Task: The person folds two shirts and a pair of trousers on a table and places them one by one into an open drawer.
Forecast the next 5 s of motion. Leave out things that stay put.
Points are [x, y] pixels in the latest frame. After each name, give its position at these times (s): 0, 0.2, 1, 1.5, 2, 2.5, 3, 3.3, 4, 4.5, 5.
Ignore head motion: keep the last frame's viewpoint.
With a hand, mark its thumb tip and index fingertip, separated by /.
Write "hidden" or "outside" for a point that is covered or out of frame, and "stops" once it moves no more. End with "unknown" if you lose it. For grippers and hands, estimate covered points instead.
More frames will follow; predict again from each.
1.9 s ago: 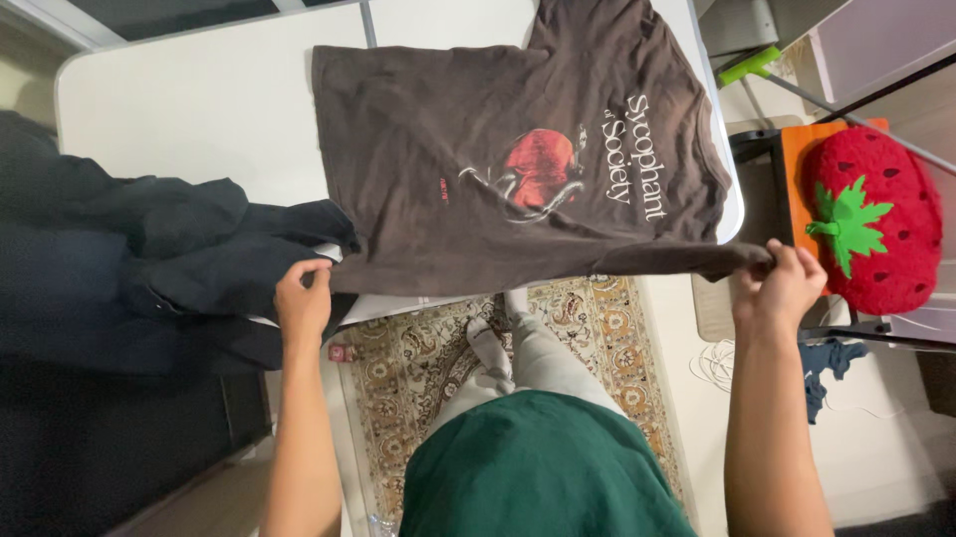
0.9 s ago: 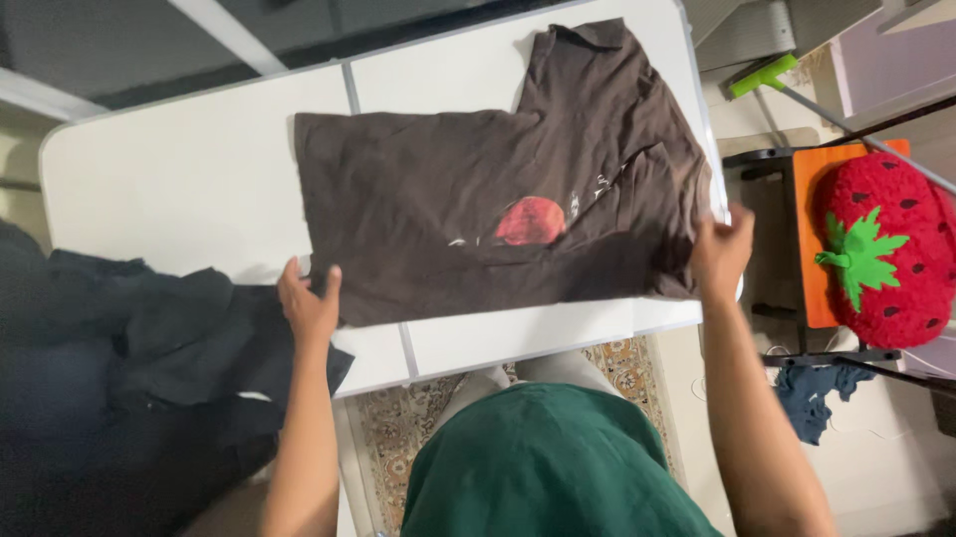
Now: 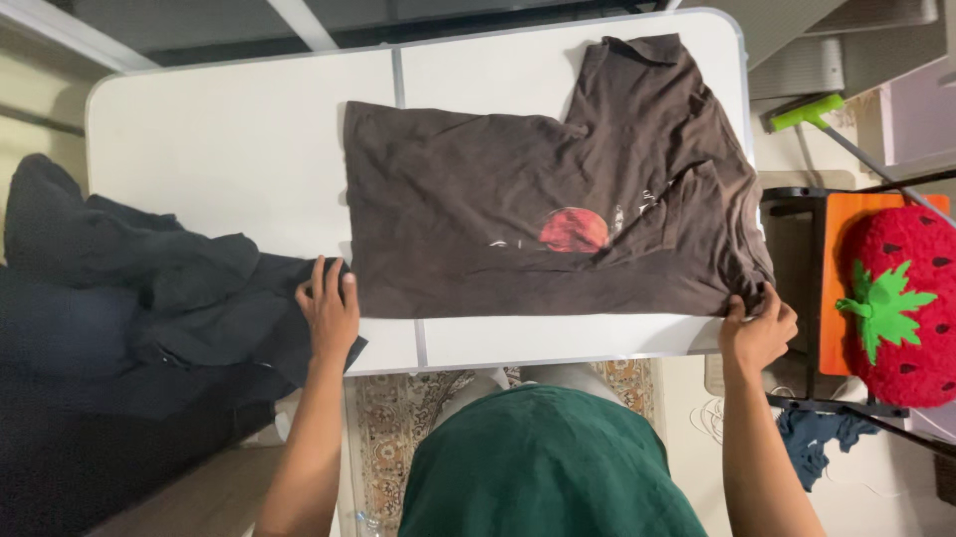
brown printed T-shirt: [556, 206] [559, 204] [564, 201] [558, 206] [564, 224] [559, 237] [569, 242] [563, 228] [557, 217] [559, 209] [561, 219]
left hand: [356, 280]/[338, 262] [338, 274]/[327, 252] [468, 285]/[448, 251] [452, 296]/[427, 259] [456, 321]/[417, 275] [452, 323]/[419, 284] [444, 316]/[419, 280] [437, 260]/[419, 241] [411, 144]/[403, 135] [388, 149]/[386, 139] [379, 175]/[371, 168]
right hand: [733, 300]/[766, 286] [742, 296]/[764, 285] [665, 187]/[677, 198] [658, 276]/[686, 246] [667, 314]/[695, 284] [664, 319]/[692, 294] [644, 308]/[668, 276] [664, 245]/[672, 237] [675, 55]/[675, 62] [730, 21]/[740, 9] [764, 105]/[765, 93]

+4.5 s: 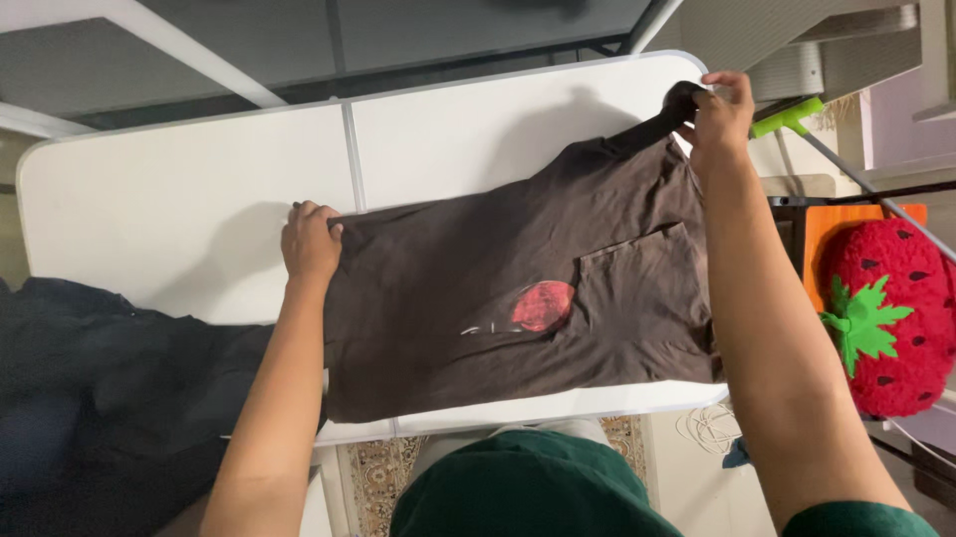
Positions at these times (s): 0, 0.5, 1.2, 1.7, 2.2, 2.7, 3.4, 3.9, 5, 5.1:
brown printed T-shirt: [523, 291] [522, 313] [530, 339] [529, 347] [528, 357] [527, 358] [528, 353] [533, 315] [545, 298] [540, 307]
left hand: [339, 226]/[336, 216] [327, 264]/[316, 260] [336, 320]/[322, 317] [340, 332]/[327, 329] [333, 344]/[322, 342] [331, 365]/[325, 361] [345, 374]/[337, 359] [437, 380]/[404, 339] [391, 375]/[379, 370] [392, 387]/[379, 369]
right hand: [699, 96]/[709, 85] [733, 197]/[735, 181] [725, 323]/[736, 305] [680, 350]/[673, 340] [674, 370]/[671, 361] [672, 381]/[664, 369] [642, 387]/[667, 380] [617, 315]/[663, 294] [504, 443]/[526, 420] [489, 455]/[523, 453]

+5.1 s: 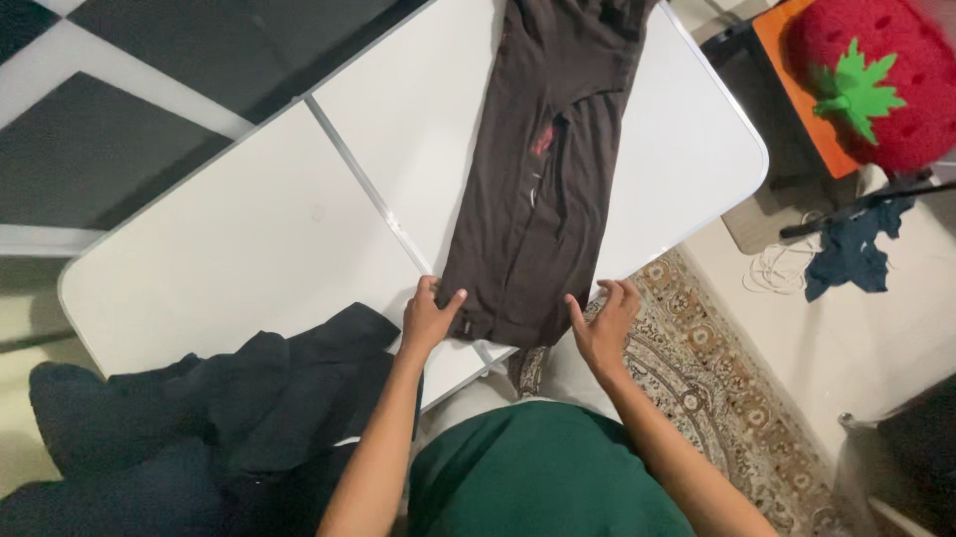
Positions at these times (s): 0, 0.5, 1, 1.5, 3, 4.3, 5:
brown printed T-shirt: [547, 146] [535, 182] [535, 187] [546, 208] [577, 146] [577, 134] [568, 147]
left hand: [457, 285]/[439, 282] [442, 309]/[439, 308] [431, 323]/[423, 301] [453, 364]/[457, 350] [511, 174]/[515, 174] [527, 195]/[512, 165] [486, 246]/[478, 244]
right hand: [568, 302]/[597, 282] [546, 343]/[545, 339] [558, 352]/[578, 334] [573, 381]/[565, 373] [641, 197]/[638, 196] [631, 197]/[652, 189] [614, 254]/[625, 255]

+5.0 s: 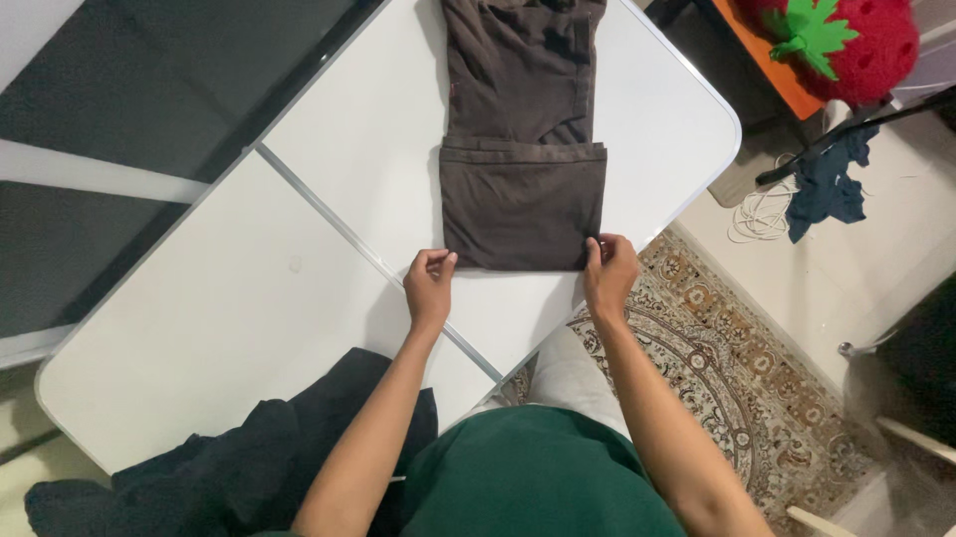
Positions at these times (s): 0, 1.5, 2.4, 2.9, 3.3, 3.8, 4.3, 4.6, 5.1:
brown printed T-shirt: [523, 137] [507, 233] [501, 268] [491, 237] [487, 224] [486, 223] [488, 220] [485, 221] [486, 212]
left hand: [455, 257]/[446, 255] [463, 361]/[463, 346] [455, 346]/[461, 348] [430, 200]/[419, 192] [418, 173]/[409, 170] [423, 180]/[401, 172] [470, 227]/[425, 193] [438, 206]/[398, 182] [428, 197]/[396, 182]
right hand: [590, 241]/[601, 239] [585, 350]/[582, 344] [587, 332]/[583, 334] [540, 184]/[547, 171] [556, 153]/[559, 154] [546, 154]/[564, 163] [532, 171]/[543, 138] [531, 189]/[556, 153] [545, 192]/[575, 161]

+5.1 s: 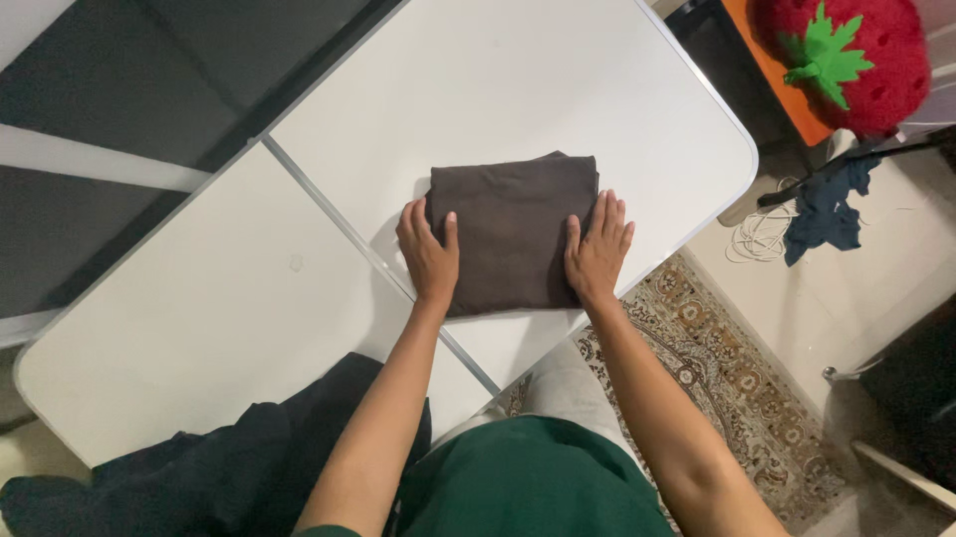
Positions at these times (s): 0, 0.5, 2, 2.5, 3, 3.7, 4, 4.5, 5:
brown printed T-shirt: [512, 236] [516, 236] [517, 236] [580, 238] [518, 258] [546, 273] [614, 268] [807, 252] outside
left hand: [454, 216]/[422, 199] [446, 202]/[435, 205] [489, 269]/[474, 234] [513, 271]/[515, 253] [481, 265]/[442, 262] [478, 264]/[458, 257] [535, 248]/[521, 250] [723, 202]/[693, 196] outside/[953, 68]
right hand: [573, 218]/[604, 188] [583, 191]/[600, 181] [583, 219]/[602, 211] [594, 235]/[613, 197] [578, 247]/[594, 233] [606, 242]/[615, 224] [700, 250]/[701, 227] [886, 260]/[882, 237] outside

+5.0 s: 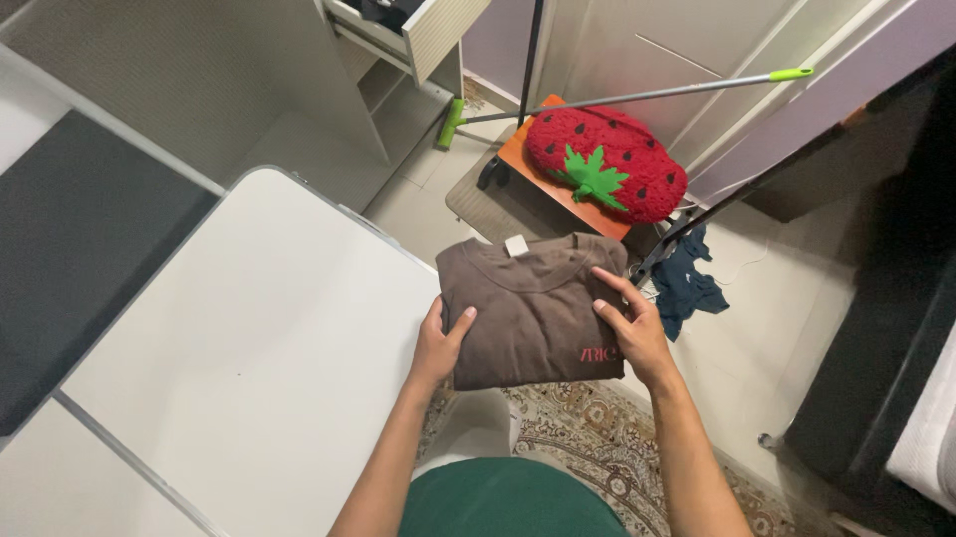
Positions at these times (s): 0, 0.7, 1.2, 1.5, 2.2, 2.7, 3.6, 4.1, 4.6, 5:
brown printed T-shirt: [532, 313] [529, 118] outside outside outside outside outside outside outside hidden
left hand: [473, 311]/[464, 292] [476, 95]/[467, 95] outside outside outside outside outside outside [417, 76]/[386, 87] [401, 253]/[370, 271]
right hand: [594, 303]/[594, 271] [588, 71]/[585, 42] outside outside outside outside outside outside [431, 21]/[403, 30] [393, 210]/[366, 221]

